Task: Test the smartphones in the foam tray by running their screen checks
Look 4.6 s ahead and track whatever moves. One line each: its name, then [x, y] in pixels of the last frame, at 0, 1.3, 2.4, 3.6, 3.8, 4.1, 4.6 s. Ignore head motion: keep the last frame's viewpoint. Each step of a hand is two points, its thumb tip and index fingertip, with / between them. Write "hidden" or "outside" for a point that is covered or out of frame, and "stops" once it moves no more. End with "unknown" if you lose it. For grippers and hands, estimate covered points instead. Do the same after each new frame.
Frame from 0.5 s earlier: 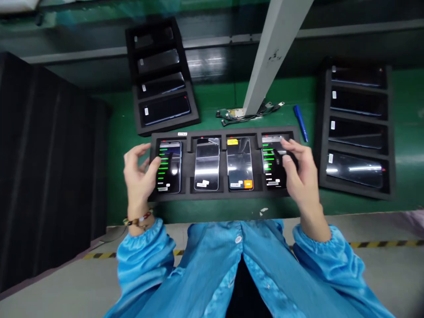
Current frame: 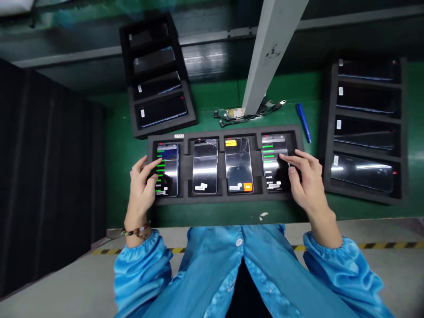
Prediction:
left hand: [155, 174]/[161, 161] [156, 174]/[155, 157] [161, 175]/[149, 157] [157, 172]/[148, 156] [163, 176]/[149, 156] stops
right hand: [291, 168]/[283, 156] [290, 176]/[279, 170] [264, 188]/[253, 178] [266, 184]/[256, 176] [267, 184]/[256, 176] [267, 184]/[256, 176] [271, 182]/[262, 174]

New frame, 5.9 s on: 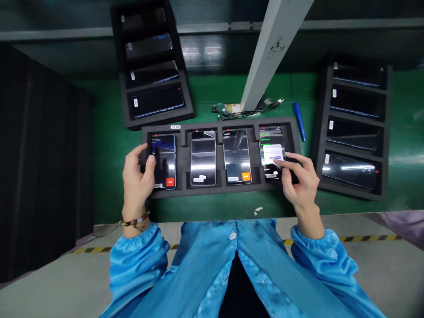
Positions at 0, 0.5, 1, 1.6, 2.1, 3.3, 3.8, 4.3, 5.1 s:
left hand: [153, 158]/[145, 145] [148, 158]/[144, 147] [151, 158]/[145, 147] [152, 157]/[146, 146] [154, 154]/[147, 143] [177, 181]/[174, 176] unknown
right hand: [283, 169]/[274, 162] [253, 172]/[244, 161] [260, 166]/[249, 158] [259, 162]/[250, 155] [257, 161]/[248, 155] [257, 161]/[248, 155] [257, 161]/[248, 155] [257, 161]/[249, 154] [276, 160]/[269, 150]

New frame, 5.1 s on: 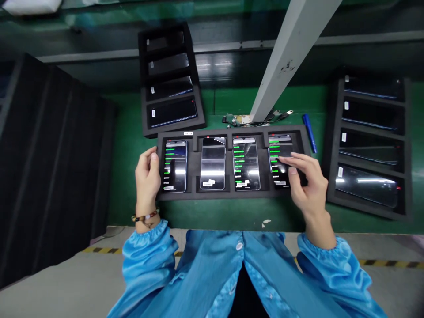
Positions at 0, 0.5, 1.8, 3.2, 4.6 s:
left hand: [155, 154]/[157, 149] [161, 157]/[166, 153] [182, 161]/[186, 149] [172, 161]/[164, 146] [159, 167]/[161, 158]
right hand: [286, 172]/[278, 162] [264, 177]/[253, 169] [266, 183]/[254, 172] [304, 165]/[301, 151] [268, 185]/[255, 176]

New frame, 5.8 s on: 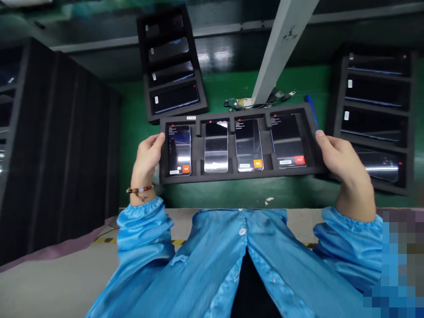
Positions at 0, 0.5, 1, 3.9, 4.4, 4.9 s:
black foam tray with white number label: [235, 145] [258, 142] [282, 138] [360, 158] [397, 172] outside

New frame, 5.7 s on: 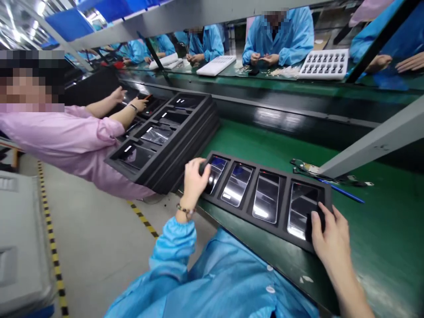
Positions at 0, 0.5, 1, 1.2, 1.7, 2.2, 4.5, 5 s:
black foam phone tray: [258, 194] [307, 220] [314, 216] [311, 204] stops
blue pen: [346, 193] [346, 193] [346, 193] [346, 193] [346, 193] [346, 193] outside outside
blue pen cap: hidden hidden hidden hidden hidden hidden [354, 307] outside
blue-edged smartphone: [214, 175] [250, 181] [252, 179] [254, 177] [255, 179] [254, 183] stops
blue-edged smartphone: [237, 185] [277, 203] [282, 199] stops
black smartphone: [266, 197] [318, 226] [323, 225] [326, 222] stops
black smartphone: [302, 212] [334, 225] [375, 241] [372, 235] [373, 243] [376, 253] [381, 252] [381, 252]
left hand: [214, 170]/[212, 166] [254, 190]/[249, 174] [261, 187]/[261, 172] [263, 186]/[267, 174] [261, 187]/[267, 176] [262, 190]/[266, 181] outside/[342, 306] outside

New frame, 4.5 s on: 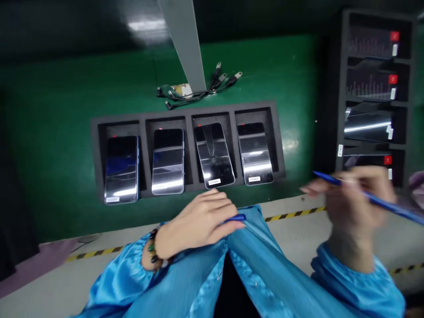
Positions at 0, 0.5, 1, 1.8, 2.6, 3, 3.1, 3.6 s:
blue pen: [368, 197] [303, 189] [300, 189] [302, 189] [252, 198] [246, 197] stops
blue pen cap: [237, 217] [273, 214] [273, 211] [272, 209] [238, 214] stops
left hand: [247, 226]/[233, 222] [278, 219]/[258, 212] [276, 216]/[259, 209] [276, 214]/[258, 208] [241, 219]/[226, 215] stops
right hand: [319, 177]/[323, 177] [270, 171]/[285, 186] [267, 173]/[283, 187] [269, 172]/[283, 186] [232, 180]/[243, 195] [228, 181]/[237, 195] [228, 181]/[237, 195] [231, 179]/[239, 193]

